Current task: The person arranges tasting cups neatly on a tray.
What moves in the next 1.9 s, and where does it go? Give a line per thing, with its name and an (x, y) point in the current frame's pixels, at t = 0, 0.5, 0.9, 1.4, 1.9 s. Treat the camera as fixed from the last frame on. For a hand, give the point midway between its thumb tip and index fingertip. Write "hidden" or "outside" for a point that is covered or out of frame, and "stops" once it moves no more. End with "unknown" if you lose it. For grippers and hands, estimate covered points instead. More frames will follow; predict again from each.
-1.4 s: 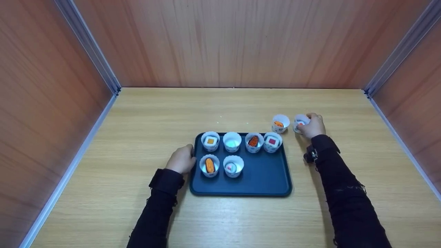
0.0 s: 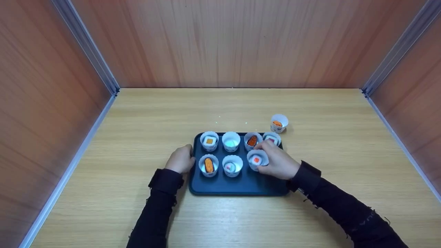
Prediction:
right hand: (253, 159) (248, 164) (256, 145) (281, 111) (277, 117)

